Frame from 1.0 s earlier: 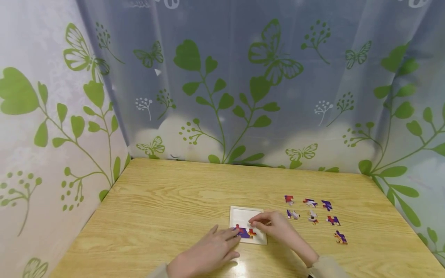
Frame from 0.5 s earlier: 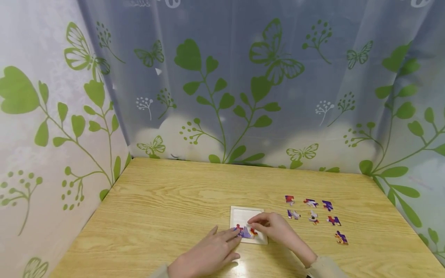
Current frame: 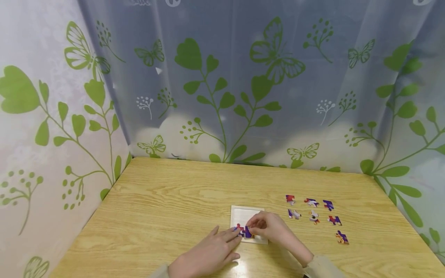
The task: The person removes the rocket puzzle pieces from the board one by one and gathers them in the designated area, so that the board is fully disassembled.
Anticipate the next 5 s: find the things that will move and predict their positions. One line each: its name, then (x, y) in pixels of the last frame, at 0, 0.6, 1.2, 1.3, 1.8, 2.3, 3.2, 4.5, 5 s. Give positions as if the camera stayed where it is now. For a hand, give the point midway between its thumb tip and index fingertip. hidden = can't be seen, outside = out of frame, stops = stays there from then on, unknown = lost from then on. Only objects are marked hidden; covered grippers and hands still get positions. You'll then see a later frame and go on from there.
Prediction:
purple and orange puzzle piece: (250, 232) (256, 222) (274, 221) (279, 220) (305, 222) (318, 230) (319, 235) stops
left hand: (240, 241) (240, 240) (240, 240) (240, 240) (241, 240) (241, 240) (241, 240) (237, 238) (232, 237)
right hand: (247, 224) (254, 215) (270, 212) (274, 212) (299, 214) (312, 222) (311, 214) (269, 207) (251, 211)

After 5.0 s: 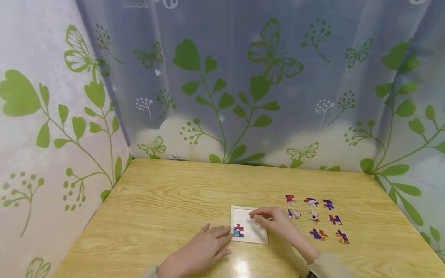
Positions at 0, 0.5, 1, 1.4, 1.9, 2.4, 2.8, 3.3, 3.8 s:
blue and red corner puzzle piece: (238, 231) (238, 231) (238, 231) (237, 230) (240, 227) (257, 218) (275, 215) (292, 220) (297, 229)
right hand: (250, 211) (240, 218) (237, 218) (235, 217) (239, 216) (254, 206) (272, 204) (288, 211) (291, 220)

